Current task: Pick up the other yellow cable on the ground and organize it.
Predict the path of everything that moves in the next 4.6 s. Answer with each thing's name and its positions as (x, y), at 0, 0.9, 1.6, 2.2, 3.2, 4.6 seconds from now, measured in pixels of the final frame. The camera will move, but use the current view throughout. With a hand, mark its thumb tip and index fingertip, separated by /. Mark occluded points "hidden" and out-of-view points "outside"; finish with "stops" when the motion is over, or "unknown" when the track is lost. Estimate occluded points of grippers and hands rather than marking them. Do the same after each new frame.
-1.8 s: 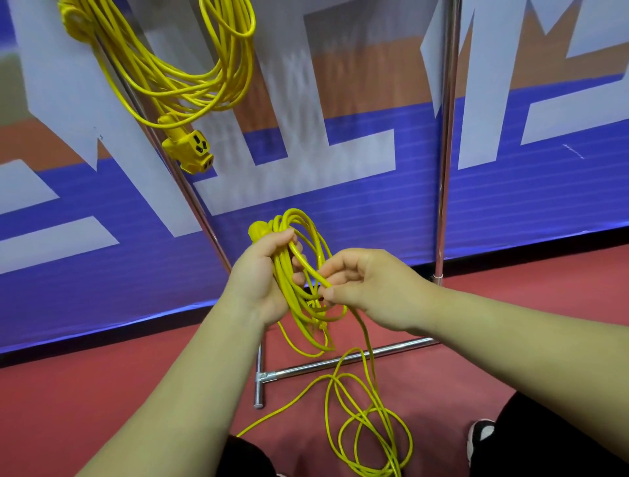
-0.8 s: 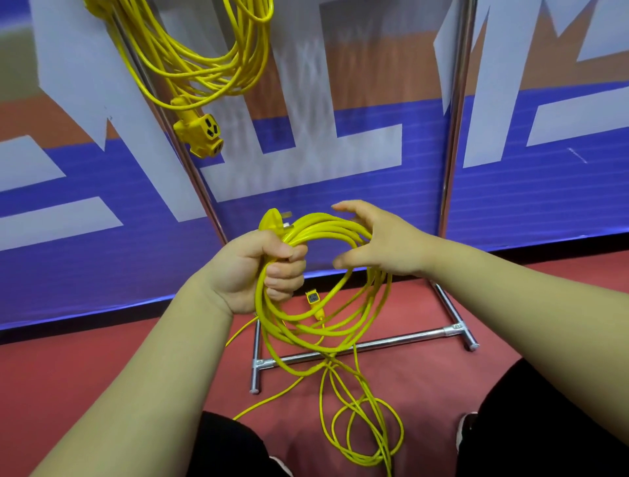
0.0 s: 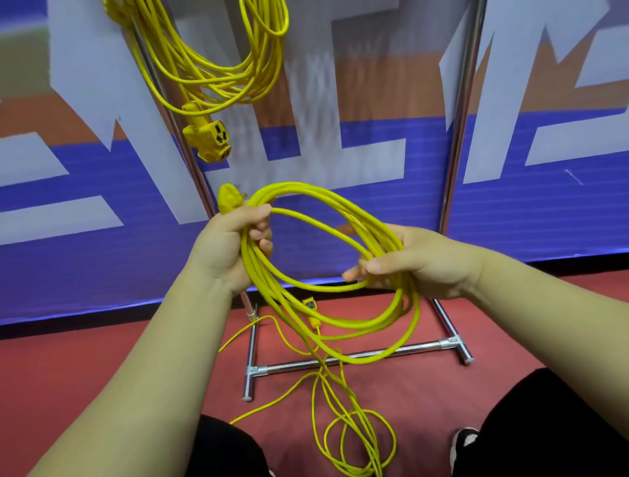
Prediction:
yellow extension cable: (329, 280) (343, 283) (343, 277) (362, 277) (366, 308) (346, 260)
left hand: (275, 211)/(269, 205) (303, 231)/(322, 227) (297, 235)/(313, 226) (311, 232)/(324, 199) (325, 253)/(341, 227) (284, 208)/(287, 170)
right hand: (367, 270)/(342, 239) (373, 242)/(375, 237) (376, 232)/(365, 226) (386, 228)/(375, 173) (380, 229)/(362, 231) (386, 221)/(392, 189)

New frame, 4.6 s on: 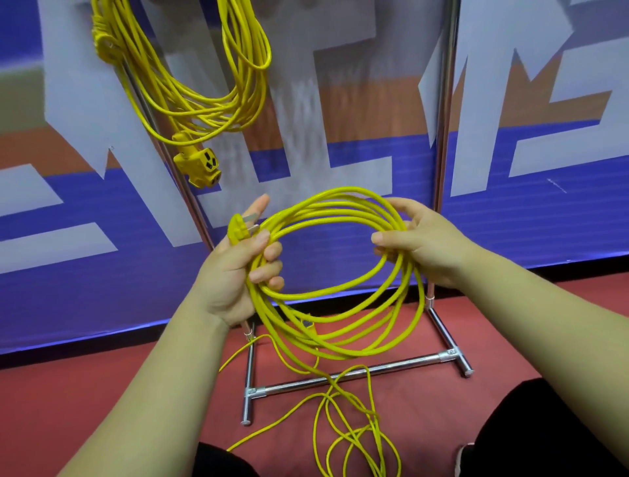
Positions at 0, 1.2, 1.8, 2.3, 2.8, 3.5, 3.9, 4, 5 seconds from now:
yellow extension cable: (334, 280) (249, 318) (304, 361) (313, 373) (328, 332) (268, 292) (277, 317) (278, 312) (290, 320)
left hand: (270, 233)/(273, 195) (249, 268)/(249, 254) (302, 280)/(312, 294) (320, 329)/(329, 321) (318, 303)/(321, 289) (258, 261)/(259, 238) (265, 282)/(243, 232) (268, 278)/(246, 219) (299, 300)/(285, 290)
right hand: (372, 240)/(377, 207) (321, 339)/(330, 317) (331, 305)/(349, 287) (343, 312)/(356, 292) (339, 287)/(353, 269) (381, 246)/(382, 231) (370, 251)/(372, 236) (376, 253)/(376, 237) (387, 239)/(385, 219)

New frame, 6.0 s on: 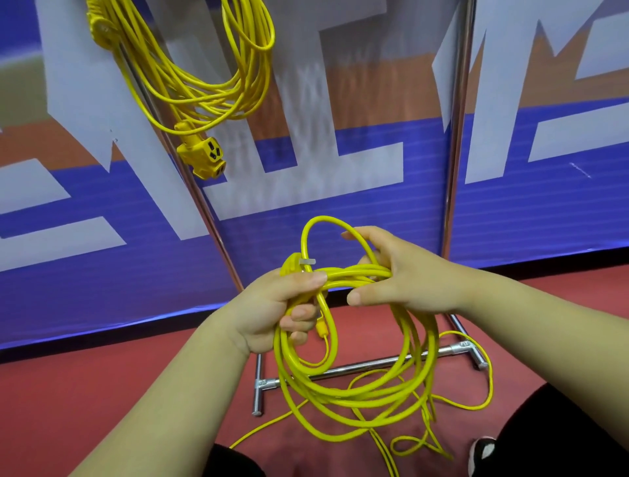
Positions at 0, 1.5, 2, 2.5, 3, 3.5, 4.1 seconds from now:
yellow extension cable: (354, 344) (343, 356) (342, 363) (345, 339) (338, 303) (280, 314) (323, 344)
left hand: (327, 278)/(317, 297) (301, 228)/(347, 298) (314, 237)/(341, 269) (325, 295)/(339, 290) (299, 265)/(302, 235) (282, 282)/(263, 224) (352, 296)/(351, 299)
right hand: (345, 301)/(340, 239) (319, 292)/(326, 208) (314, 278)/(322, 211) (328, 254)/(343, 188) (355, 241)/(385, 175) (370, 252)/(362, 216) (351, 246)/(357, 230)

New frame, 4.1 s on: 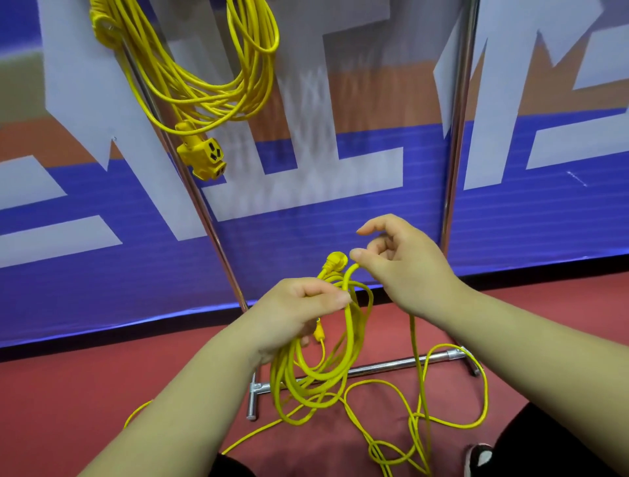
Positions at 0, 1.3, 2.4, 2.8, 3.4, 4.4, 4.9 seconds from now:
yellow extension cable: (322, 349) (261, 312) (296, 311) (323, 327) (327, 324) (277, 325) (305, 376)
left hand: (352, 300)/(351, 304) (239, 264)/(245, 246) (300, 269)/(308, 245) (320, 272)/(331, 246) (317, 257)/(314, 240) (285, 263)/(289, 259) (337, 278)/(347, 318)
right hand: (351, 250)/(358, 234) (412, 236)/(409, 235) (396, 267)/(399, 272) (367, 255)/(366, 244) (327, 295)/(311, 279) (362, 301)/(366, 286) (348, 293)/(358, 290)

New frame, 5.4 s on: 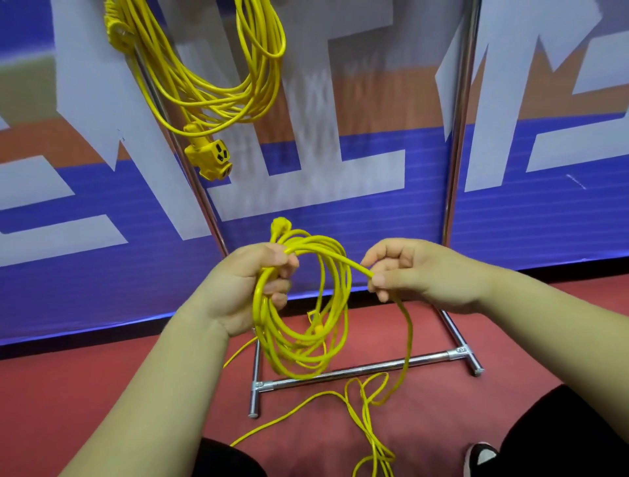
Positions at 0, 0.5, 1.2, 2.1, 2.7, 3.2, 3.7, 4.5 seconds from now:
yellow extension cable: (303, 307) (271, 308) (312, 339) (255, 292) (286, 306) (326, 323) (340, 336) (288, 279)
left hand: (289, 264)/(294, 263) (285, 270)/(288, 267) (313, 251)/(336, 274) (231, 225)/(241, 221) (279, 263)/(292, 248) (321, 286)/(334, 250) (320, 255)/(358, 256) (245, 225)/(233, 209)
right hand: (372, 283)/(365, 272) (392, 253)/(390, 244) (348, 271)/(336, 262) (368, 291)/(366, 293) (379, 275)/(381, 285) (376, 275)/(363, 267) (352, 269)/(343, 256) (338, 338)/(343, 320)

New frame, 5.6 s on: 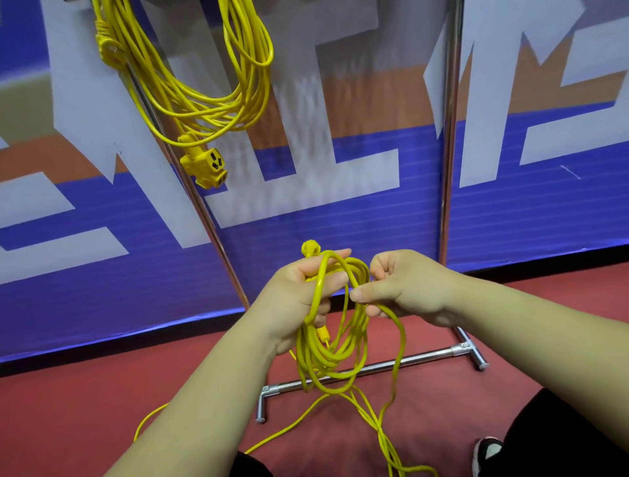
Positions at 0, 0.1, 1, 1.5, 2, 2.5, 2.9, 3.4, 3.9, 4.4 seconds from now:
yellow extension cable: (332, 329) (332, 323) (252, 264) (264, 311) (291, 310) (320, 309) (308, 299) (310, 306) (337, 329) (349, 333)
left hand: (350, 277)/(354, 255) (346, 267)/(354, 259) (197, 209)/(205, 211) (262, 250)/(256, 234) unknown
right hand: (351, 296)/(381, 276) (349, 300)/(381, 278) (388, 316)/(373, 309) (388, 267)/(386, 255) unknown

